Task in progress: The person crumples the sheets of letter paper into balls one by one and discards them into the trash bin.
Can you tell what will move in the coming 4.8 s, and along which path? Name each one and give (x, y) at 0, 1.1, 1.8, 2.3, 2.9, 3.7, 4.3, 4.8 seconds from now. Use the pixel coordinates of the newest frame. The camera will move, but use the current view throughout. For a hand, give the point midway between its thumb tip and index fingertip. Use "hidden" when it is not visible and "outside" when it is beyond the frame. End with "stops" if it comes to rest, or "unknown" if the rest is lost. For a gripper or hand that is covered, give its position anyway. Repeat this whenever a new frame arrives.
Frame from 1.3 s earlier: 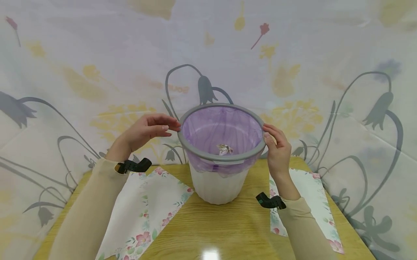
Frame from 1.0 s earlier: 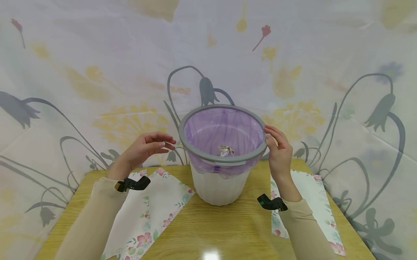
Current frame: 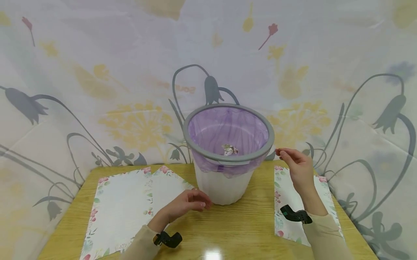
floral letter paper sheet: (303, 205) (293, 203) (284, 207) (281, 209) (279, 210) (275, 212) (273, 214) (272, 210)
left hand: (210, 201) (244, 215) (253, 212) (251, 211) (251, 209) (251, 212) (257, 207) (256, 203)
right hand: (280, 151) (277, 196) (266, 193) (267, 194) (302, 192) (292, 191) (277, 198) (285, 191)

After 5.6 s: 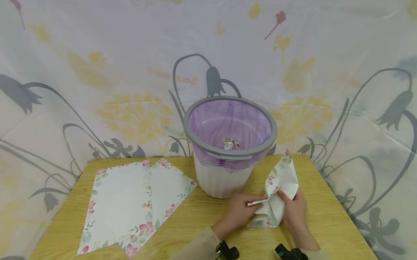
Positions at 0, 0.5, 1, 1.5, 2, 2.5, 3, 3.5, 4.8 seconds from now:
floral letter paper sheet: (276, 195) (276, 190) (274, 188) (271, 193) (273, 198) (269, 201) (261, 198) (263, 204) (258, 205)
left hand: (266, 200) (271, 208) (265, 203) (260, 202) (257, 201) (257, 205) (248, 194) (247, 197) (256, 201)
right hand: (282, 184) (284, 182) (282, 184) (281, 189) (283, 194) (277, 194) (272, 201) stops

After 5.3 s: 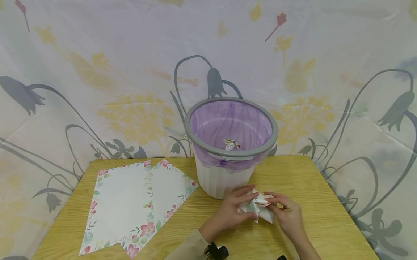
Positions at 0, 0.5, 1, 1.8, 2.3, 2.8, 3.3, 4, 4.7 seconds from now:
floral letter paper sheet: (259, 206) (256, 208) (256, 207) (253, 216) (252, 219) (250, 217) (253, 215) (254, 211) (252, 205)
left hand: (259, 205) (256, 209) (250, 203) (247, 207) (250, 208) (250, 205) (256, 216) (255, 213) (251, 203)
right hand: (266, 202) (262, 204) (266, 200) (256, 202) (256, 207) (254, 208) (260, 205) (259, 201) (255, 199)

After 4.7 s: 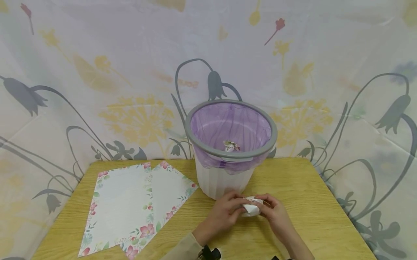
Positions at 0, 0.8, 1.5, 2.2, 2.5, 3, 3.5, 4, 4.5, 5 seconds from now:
floral letter paper sheet: (251, 207) (253, 202) (252, 207) (250, 209) (251, 207) (250, 215) (247, 216) (246, 211) (247, 215) (245, 219)
left hand: (250, 205) (249, 200) (251, 204) (252, 204) (246, 201) (244, 215) (250, 217) (247, 208) (243, 211) (245, 213)
right hand: (255, 200) (255, 198) (254, 201) (255, 205) (259, 201) (254, 206) (250, 209) (250, 207) (255, 210) (250, 214)

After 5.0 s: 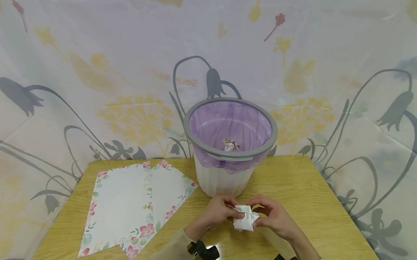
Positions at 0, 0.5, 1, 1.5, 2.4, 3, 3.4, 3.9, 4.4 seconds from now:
floral letter paper sheet: (245, 218) (250, 210) (250, 207) (249, 208) (246, 206) (242, 203) (234, 200) (214, 194) (190, 187)
left hand: (245, 212) (248, 202) (249, 207) (248, 207) (249, 205) (243, 203) (234, 201) (215, 195) (192, 187)
right hand: (250, 213) (257, 211) (257, 206) (255, 207) (257, 202) (253, 198) (265, 184) (281, 159) (282, 134)

